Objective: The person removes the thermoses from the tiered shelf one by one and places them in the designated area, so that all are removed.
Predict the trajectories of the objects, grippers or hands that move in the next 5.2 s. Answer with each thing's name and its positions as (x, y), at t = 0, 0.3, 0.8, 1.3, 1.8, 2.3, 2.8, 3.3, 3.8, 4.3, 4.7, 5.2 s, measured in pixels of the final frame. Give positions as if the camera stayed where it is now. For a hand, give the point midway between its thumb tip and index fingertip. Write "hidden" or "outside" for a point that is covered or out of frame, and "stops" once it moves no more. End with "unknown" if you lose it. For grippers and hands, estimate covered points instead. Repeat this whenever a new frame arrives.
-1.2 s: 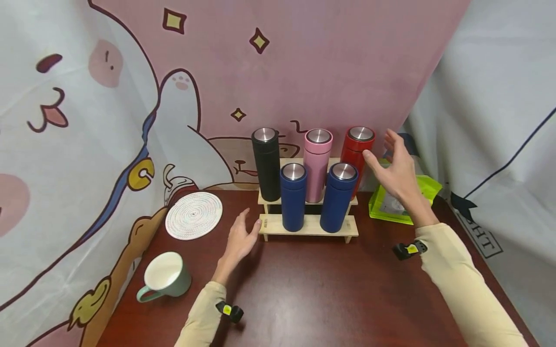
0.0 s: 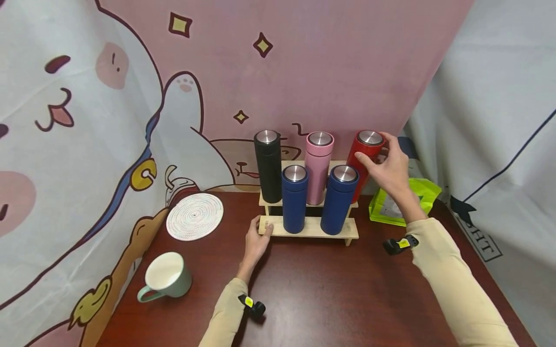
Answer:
red thermos: (361, 164) (375, 167) (398, 180) (418, 192) (445, 209) (466, 220) (471, 223) (468, 221) stops
right hand: (375, 143) (392, 143) (420, 155) (442, 170) (471, 188) (495, 199) (499, 205) (501, 198) (499, 171) (474, 148) (448, 133) (403, 124)

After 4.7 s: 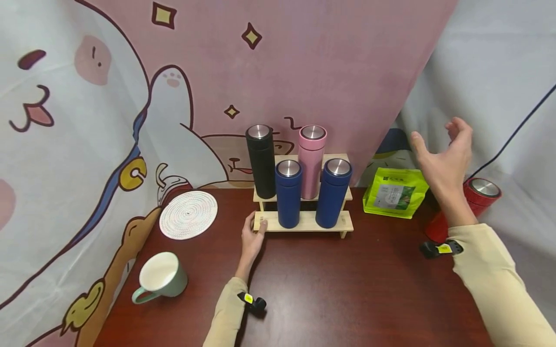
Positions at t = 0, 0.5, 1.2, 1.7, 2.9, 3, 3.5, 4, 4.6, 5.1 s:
pink thermos: (311, 161) (311, 161) (311, 161) (311, 162) (324, 160) (327, 158) (341, 155) (358, 156) (378, 162) (394, 176)
right hand: (441, 124) (396, 116) (344, 116) (321, 132) (336, 136) (339, 135) (353, 134) (374, 130) (395, 131) (412, 146)

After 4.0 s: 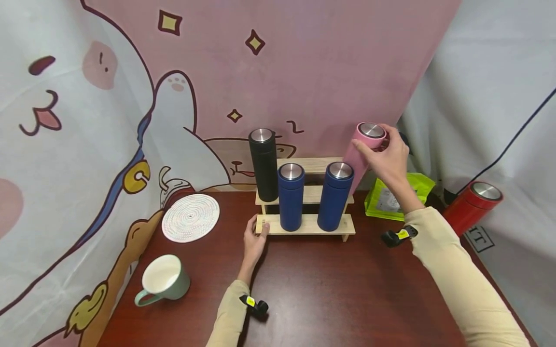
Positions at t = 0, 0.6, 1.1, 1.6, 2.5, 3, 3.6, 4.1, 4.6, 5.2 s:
pink thermos: (360, 159) (379, 165) (394, 179) (410, 195) (422, 209) stops
right hand: (375, 134) (396, 135) (412, 150) (430, 171) (444, 189) (449, 190) (449, 163) (426, 142) (393, 127) (350, 116)

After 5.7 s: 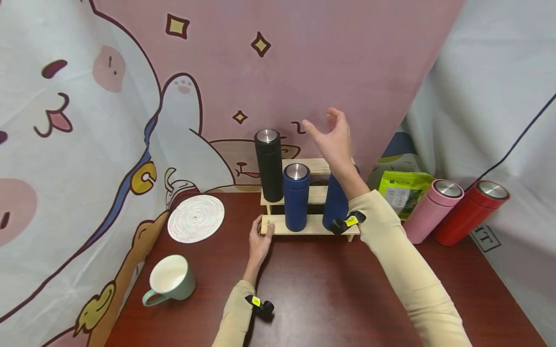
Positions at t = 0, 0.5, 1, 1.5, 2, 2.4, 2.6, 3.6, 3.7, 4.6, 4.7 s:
black thermos: (270, 166) (270, 166) (271, 166) (271, 166) (277, 163) (294, 155) (300, 154) (334, 155) (339, 154) (377, 158) (380, 158)
right hand: (323, 115) (292, 124) (273, 135) (274, 142) (284, 138) (301, 135) (307, 134) (350, 126) (355, 125) (393, 124) (398, 125)

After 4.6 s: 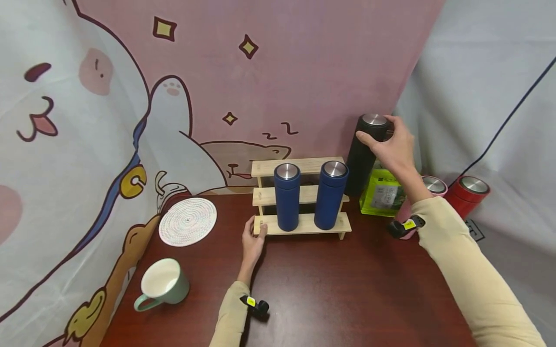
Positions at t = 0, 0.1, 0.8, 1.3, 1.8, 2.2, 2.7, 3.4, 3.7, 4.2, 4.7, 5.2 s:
black thermos: (364, 156) (367, 157) (380, 181) (379, 196) (377, 203) (377, 204) (375, 203) (383, 190) stops
right hand: (379, 123) (384, 124) (395, 154) (397, 174) (394, 183) (395, 185) (395, 177) (363, 166) (348, 170) (338, 174) (339, 182) (346, 190)

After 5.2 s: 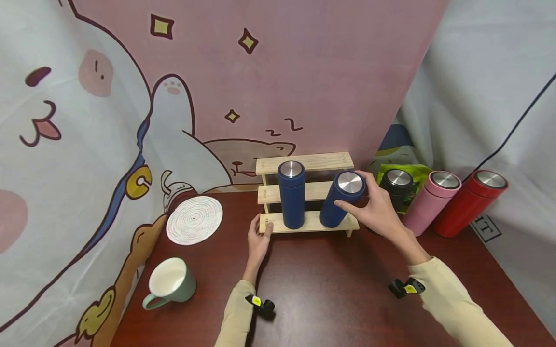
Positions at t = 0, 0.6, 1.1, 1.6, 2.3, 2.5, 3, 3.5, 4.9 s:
blue thermos: (341, 199) (360, 205) (382, 211) (399, 218) (431, 226) (440, 226) (460, 229) (484, 231) (495, 236)
right hand: (352, 188) (381, 197) (406, 198) (426, 203) (459, 210) (468, 209) (492, 212) (520, 213) (531, 199)

